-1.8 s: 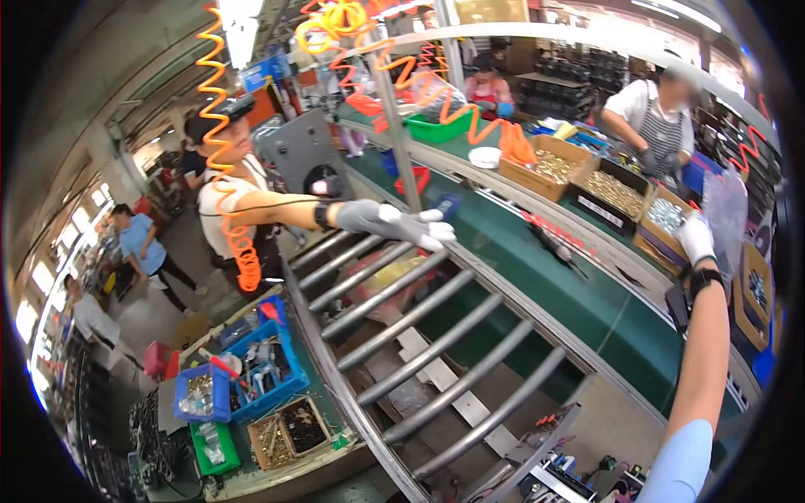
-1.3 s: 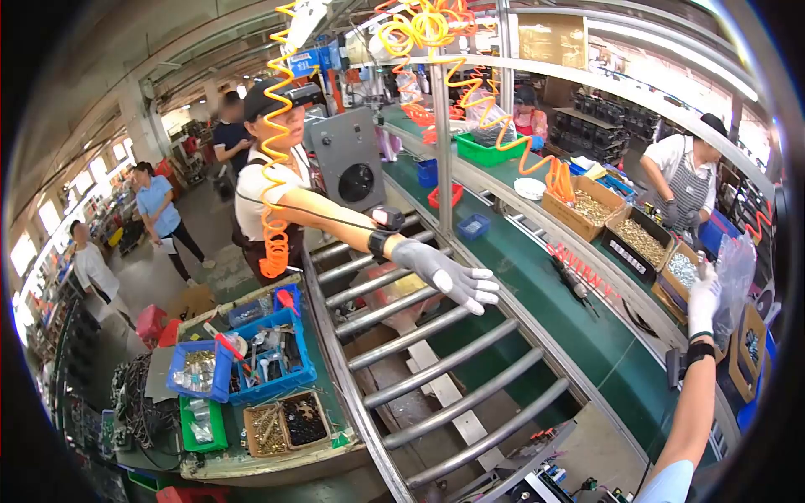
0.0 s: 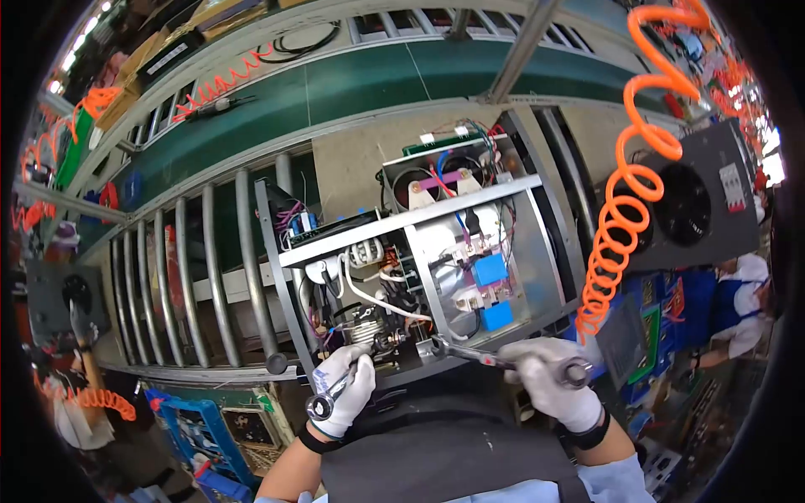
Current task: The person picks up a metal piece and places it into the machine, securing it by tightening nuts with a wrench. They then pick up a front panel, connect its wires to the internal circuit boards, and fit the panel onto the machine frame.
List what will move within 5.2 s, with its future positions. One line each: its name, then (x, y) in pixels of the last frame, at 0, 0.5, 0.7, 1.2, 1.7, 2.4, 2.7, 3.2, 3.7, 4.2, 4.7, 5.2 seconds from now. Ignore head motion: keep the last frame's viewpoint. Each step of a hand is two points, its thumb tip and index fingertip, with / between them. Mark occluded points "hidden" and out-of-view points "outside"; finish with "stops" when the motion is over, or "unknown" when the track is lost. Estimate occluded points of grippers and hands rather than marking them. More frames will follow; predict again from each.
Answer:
silver combination wrench: (506, 361) (441, 372) (428, 383) (392, 262) (429, 373) (374, 323) (444, 375) (434, 298) (441, 367) (435, 385) (414, 368) (434, 323)
silver combination wrench: (337, 387) (380, 393) (377, 399) (382, 406) (384, 404) (381, 407) (361, 387) (384, 412) (320, 349) (345, 340) (381, 399) (341, 391)
left hand: (364, 358)/(368, 353) (389, 366)/(390, 355) (392, 367)/(388, 357) (395, 377)/(391, 362) (394, 376)/(390, 362) (394, 375)/(385, 372) (382, 361)/(383, 350) (400, 377)/(396, 367) (351, 341)/(356, 347) (372, 334)/(373, 344) (395, 373)/(389, 362) (364, 363)/(366, 360)
right hand: (519, 363)/(507, 356) (438, 381)/(434, 367) (424, 392)/(425, 381) (385, 260)/(394, 257) (423, 378)/(427, 375) (374, 333)/(373, 326) (434, 376)/(436, 371) (405, 306)/(410, 294) (435, 365)/(436, 364) (429, 389)/(431, 382) (403, 370)/(408, 365) (434, 317)/(426, 312)

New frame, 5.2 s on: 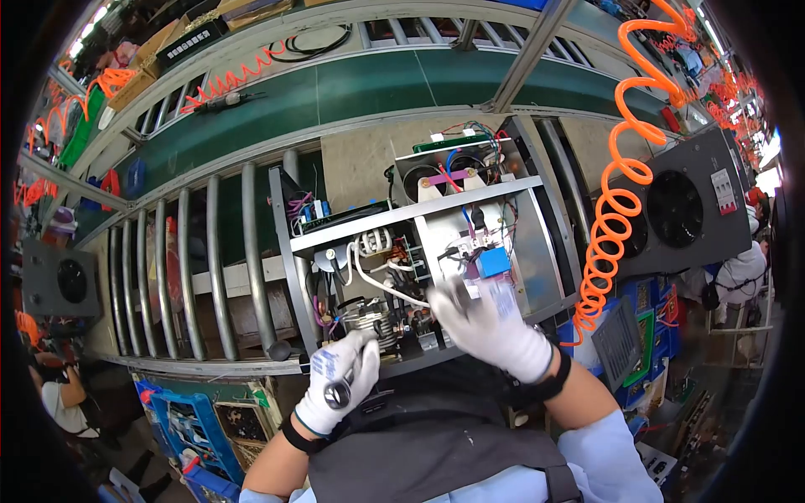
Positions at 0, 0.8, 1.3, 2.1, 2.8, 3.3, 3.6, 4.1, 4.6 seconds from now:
silver combination wrench: (447, 302) (437, 373) (432, 374) (374, 295) (438, 372) (428, 379) (413, 378) (429, 278) (441, 369)
silver combination wrench: (348, 376) (352, 320) (363, 323) (395, 394) (361, 347) (363, 316) (369, 357) (383, 395) (377, 383)
left hand: (372, 347)/(374, 344) (383, 321)/(383, 331) (391, 319)/(384, 327) (408, 365)/(398, 358) (388, 332)/(389, 329) (390, 317)/(382, 325) (395, 338)/(393, 335) (400, 362)/(395, 350) (396, 356)/(394, 346)
right hand: (446, 297)/(439, 291) (426, 384)/(432, 370) (422, 387)/(423, 365) (375, 308)/(379, 292) (434, 380)/(438, 373) (418, 386)/(429, 386) (397, 378)/(414, 376) (426, 252)/(437, 254) (436, 380)/(434, 366)

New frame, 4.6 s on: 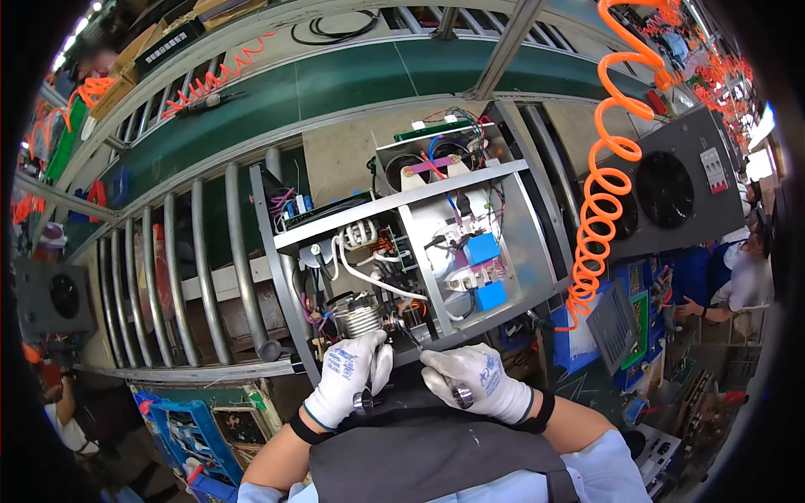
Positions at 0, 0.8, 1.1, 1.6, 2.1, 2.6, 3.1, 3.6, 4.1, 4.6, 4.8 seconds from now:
silver combination wrench: (434, 361) (443, 332) (426, 363) (406, 301) (448, 298) (420, 371) (413, 253) (428, 356) (426, 364) (419, 360) (413, 374)
silver combination wrench: (370, 379) (377, 390) (375, 387) (375, 396) (372, 391) (371, 383) (376, 384) (372, 383) (370, 383) (366, 378) (367, 375)
right hand: (430, 372)/(427, 358) (435, 327)/(432, 326) (423, 366)/(424, 365) (393, 301)/(399, 291) (436, 289)/(435, 285) (410, 375)/(419, 375) (397, 238)/(416, 253) (425, 358)/(425, 354) (420, 373)/(426, 365) (414, 367)/(417, 364) (406, 380)/(420, 382)

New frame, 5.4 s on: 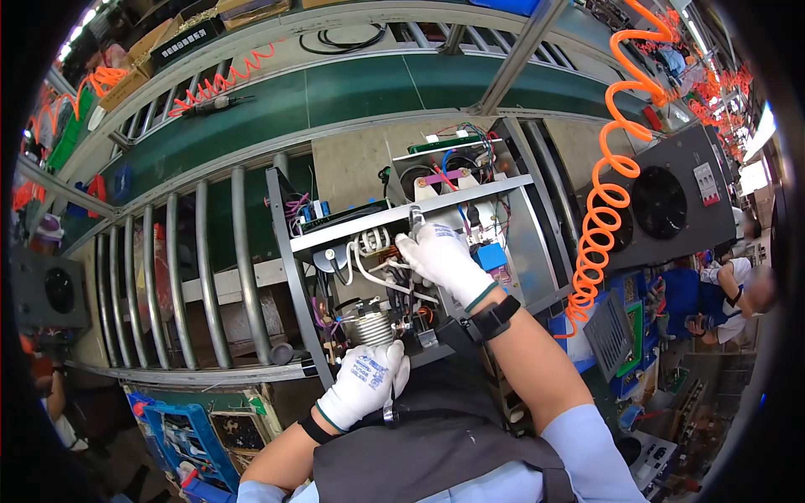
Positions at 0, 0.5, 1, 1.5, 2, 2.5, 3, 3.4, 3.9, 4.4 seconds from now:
silver combination wrench: (414, 251) (451, 353) (423, 332) (437, 279) (441, 360) (441, 370) (441, 370) (434, 378) (428, 358) (423, 295)
silver combination wrench: (391, 394) (390, 388) (387, 389) (386, 392) (350, 333) (365, 288) (363, 279) (364, 280) (352, 281) (354, 281)
left hand: (401, 363)/(397, 350) (404, 362)/(397, 350) (403, 359)/(395, 356) (404, 361)/(401, 354) (383, 323)/(383, 331) (391, 304)/(385, 313) (389, 299)/(384, 306) (390, 298)/(383, 307) stops
right hand: (404, 234)/(417, 246) (448, 356)/(452, 358) (408, 329)/(410, 324) (426, 281)/(432, 280) (431, 361)/(438, 359) (430, 374)/(434, 367) (430, 377)/(435, 368) (423, 386)/(433, 379) (417, 361)/(420, 354) (399, 301)/(404, 282)

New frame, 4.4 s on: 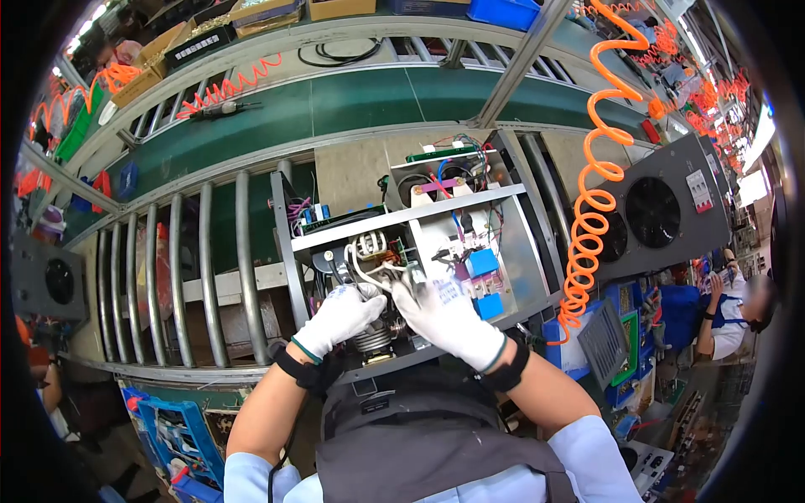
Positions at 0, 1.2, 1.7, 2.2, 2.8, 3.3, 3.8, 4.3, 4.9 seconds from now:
silver combination wrench: (415, 294) (383, 286) (392, 300) (401, 314) hidden hidden hidden hidden (457, 266)
silver combination wrench: (351, 280) hidden hidden hidden hidden hidden hidden (374, 337) (429, 330)
left hand: (382, 300)/(375, 311) (354, 279)/(382, 289) (364, 316)/(382, 331) (353, 299)/(374, 329) (373, 306)/(384, 335) (383, 313)/(388, 341) (384, 325)/(393, 345) (394, 316)/(389, 339) (421, 334)/(412, 294)
right hand: (392, 298)/(398, 282) (374, 234)/(367, 256) (337, 242)/(327, 234) (375, 250)/(361, 232) (364, 235)/(352, 223) (351, 237)/(344, 222) (350, 228)/(344, 217) (359, 244)/(354, 223) (505, 171)/(469, 99)

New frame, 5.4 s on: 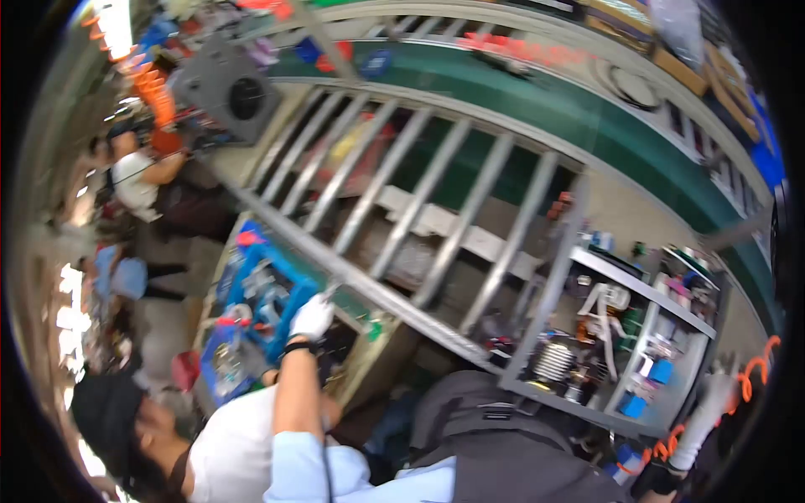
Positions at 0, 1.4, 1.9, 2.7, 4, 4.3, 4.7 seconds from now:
left hand: (328, 304)/(325, 301) (523, 353)/(513, 315) (525, 355)/(518, 338) (528, 379)/(519, 366) (565, 232)/(553, 215) (560, 176)/(560, 215) (552, 184)/(541, 216)
right hand: (721, 373)/(732, 354) (699, 378)/(701, 371) (697, 375)/(698, 365) (713, 343)/(727, 325) (683, 380)/(692, 403) (686, 378)/(696, 398) (683, 382)/(696, 396)

